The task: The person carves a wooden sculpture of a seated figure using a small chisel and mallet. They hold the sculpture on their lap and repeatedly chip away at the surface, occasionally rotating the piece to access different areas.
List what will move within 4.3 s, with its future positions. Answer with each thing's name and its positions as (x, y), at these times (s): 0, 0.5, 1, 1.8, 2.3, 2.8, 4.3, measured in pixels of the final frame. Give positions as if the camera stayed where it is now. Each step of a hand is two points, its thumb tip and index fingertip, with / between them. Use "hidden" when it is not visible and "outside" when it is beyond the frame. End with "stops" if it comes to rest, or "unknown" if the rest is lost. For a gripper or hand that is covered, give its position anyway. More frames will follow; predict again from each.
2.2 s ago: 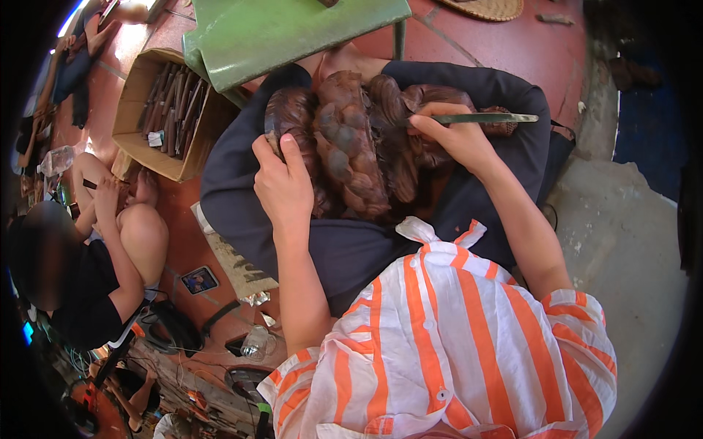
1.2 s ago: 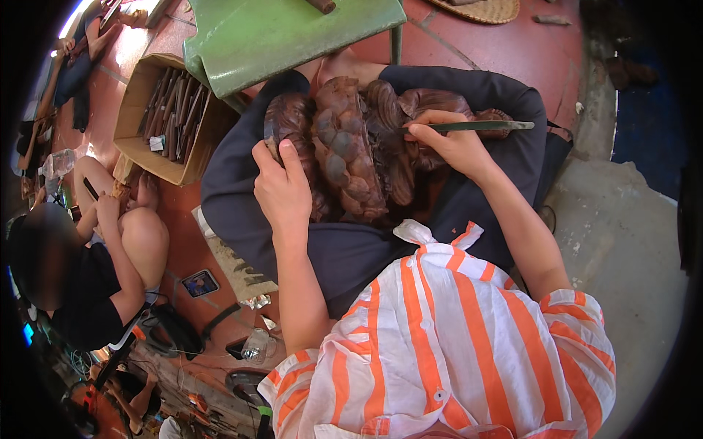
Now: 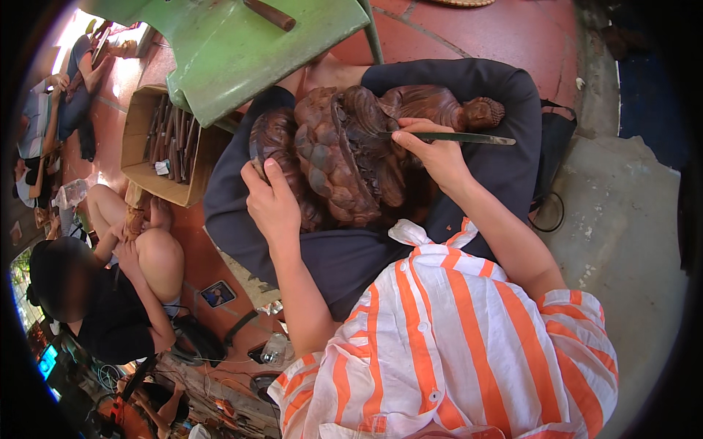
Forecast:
dark wooden seated Buddha sculpture: (357, 151) (354, 152) (352, 150) (350, 149) (348, 151) (359, 144) (366, 139)
flat steel carving chisel: (453, 137) (460, 132) (479, 112) (486, 122) (449, 168) (552, 111) (456, 129)
left hand: (268, 160)/(257, 161) (271, 159)/(262, 160) (275, 157)/(267, 158) (276, 156)/(264, 158) (279, 155)/(269, 158) (287, 149)/(273, 153) (272, 131)/(276, 117)
right hand: (398, 136)/(398, 132) (411, 131)/(406, 129) (428, 119)/(425, 121) (446, 140)/(450, 159) (397, 137)/(395, 129) (483, 75)/(476, 97) (432, 127)/(423, 127)

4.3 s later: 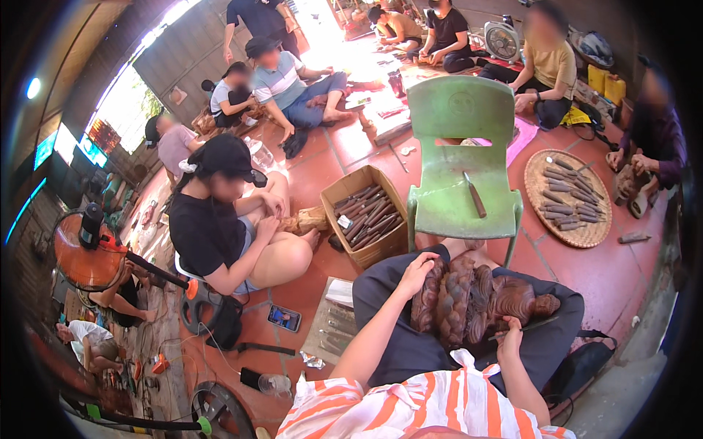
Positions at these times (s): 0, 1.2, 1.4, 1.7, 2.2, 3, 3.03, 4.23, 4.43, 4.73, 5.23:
dark wooden seated Buddha sculpture: (472, 304) (474, 298) (471, 303) (467, 303) (467, 301) (486, 292) (486, 292) (469, 284) (469, 284) (476, 295) (472, 296)
flat steel carving chisel: (525, 327) (528, 311) (531, 306) (526, 295) (501, 301) (440, 311) (441, 313) (472, 331) (488, 323) (538, 338) (511, 329)
left hand: (432, 262)/(437, 257) (415, 251)/(426, 265) (408, 264)/(420, 274) (409, 282)/(416, 292) (427, 297)/(424, 295) (436, 279)/(443, 298) (439, 278)/(446, 298) (480, 303)/(489, 317) (500, 320)/(507, 309) (464, 282)/(457, 264) (453, 277)/(436, 263)
right hand: (512, 320)/(507, 317) (514, 302)/(509, 302) (516, 297)/(511, 298) (512, 287)/(506, 289) (517, 297)/(511, 292) (597, 328)/(606, 326) (597, 337)/(607, 337) (522, 330)/(519, 319) (468, 347)/(468, 349) (512, 321)/(512, 324) (495, 310)/(498, 304)

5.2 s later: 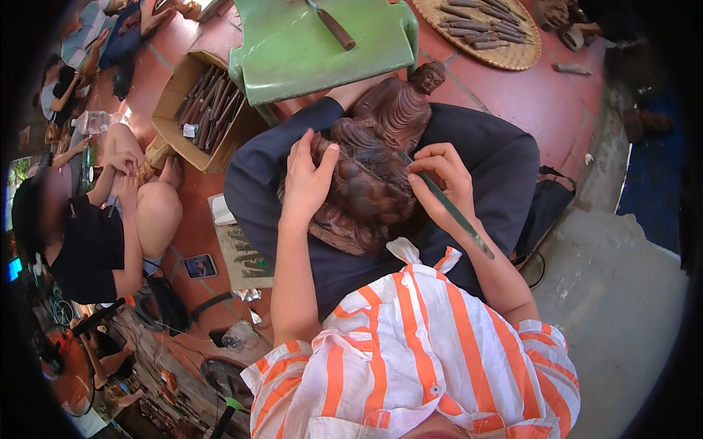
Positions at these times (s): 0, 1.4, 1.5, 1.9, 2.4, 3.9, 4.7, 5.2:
dark wooden seated Buddha sculpture: (373, 162) (360, 172) (359, 175) (357, 176) (357, 176) hidden (357, 174) (357, 175)
flat steel carving chisel: (447, 204) (412, 165) (410, 160) (410, 168) (413, 156) (417, 172) (414, 168) (413, 163)
left hand: (335, 146)/(308, 131) (353, 164)/(324, 132) stops
right hand: (415, 179)/(416, 170) (367, 143)/(368, 138) (367, 141)/(368, 136) (368, 144)/(369, 138) (368, 139)/(370, 134) (371, 146)/(372, 140) stops

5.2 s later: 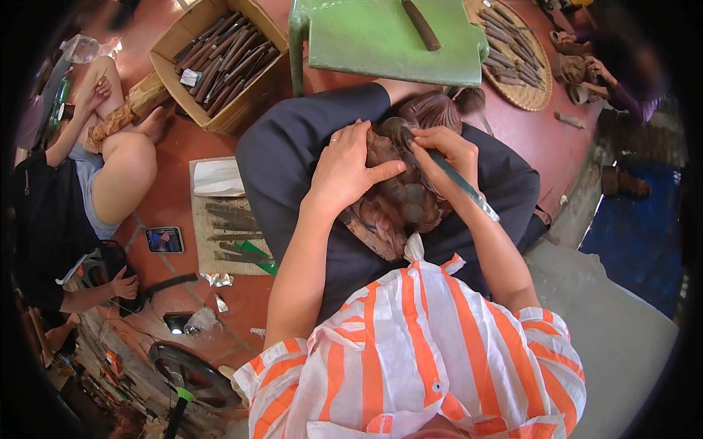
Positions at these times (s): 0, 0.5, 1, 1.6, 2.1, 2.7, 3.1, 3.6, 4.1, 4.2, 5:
flat steel carving chisel: (457, 179) (454, 193) (452, 189) (452, 184) (456, 188) stops
right hand: (419, 149)/(422, 144) (420, 162)/(423, 158) (421, 163)/(423, 157) (422, 160)/(424, 154) (423, 169)/(426, 161) (422, 163)/(425, 156) (425, 168)/(429, 161) (421, 163)/(424, 157) (424, 163)/(426, 156) (420, 162)/(423, 154) (425, 166)/(428, 160)

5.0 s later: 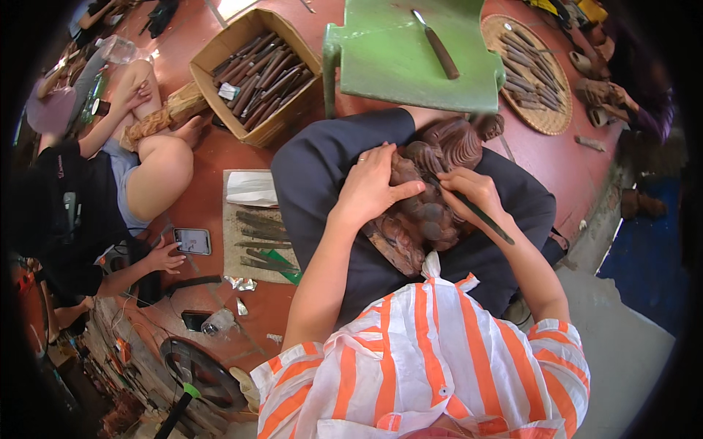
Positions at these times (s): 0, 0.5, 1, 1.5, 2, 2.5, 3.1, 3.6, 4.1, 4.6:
flat steel carving chisel: (475, 209) (484, 198) (480, 189) (475, 206) (472, 209) (489, 223) (477, 207) (482, 204) (497, 211) (498, 225)
right hand: (443, 189)/(446, 184) (448, 180)/(449, 176) (446, 172)/(448, 168) (443, 185)/(446, 181) (438, 186)/(442, 180) (456, 198)/(459, 195) (442, 181)/(443, 177) (446, 181)/(448, 179) (464, 188)/(465, 185) (478, 200)/(473, 195)

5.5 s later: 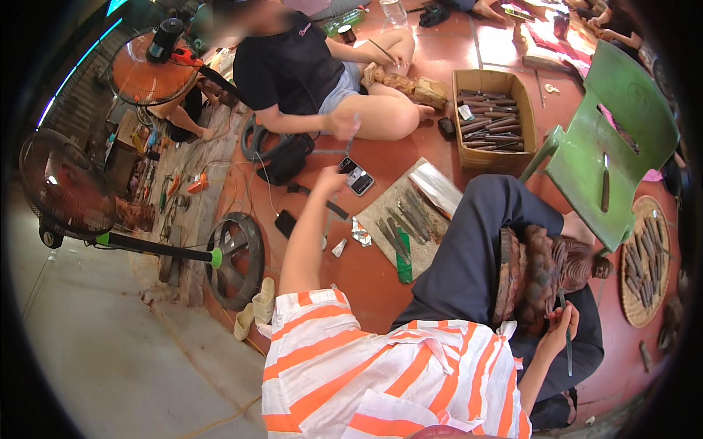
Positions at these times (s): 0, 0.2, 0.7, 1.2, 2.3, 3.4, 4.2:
flat steel carving chisel: (568, 335) (564, 338) (562, 338) hidden (565, 338) (552, 341) (594, 335)
left hand: (351, 177)/(349, 175) (427, 182)/(426, 171) (314, 177)/(304, 165) (293, 192)/(279, 178) (298, 194)/(280, 180) (542, 255)/(546, 216) (537, 241)/(536, 214)

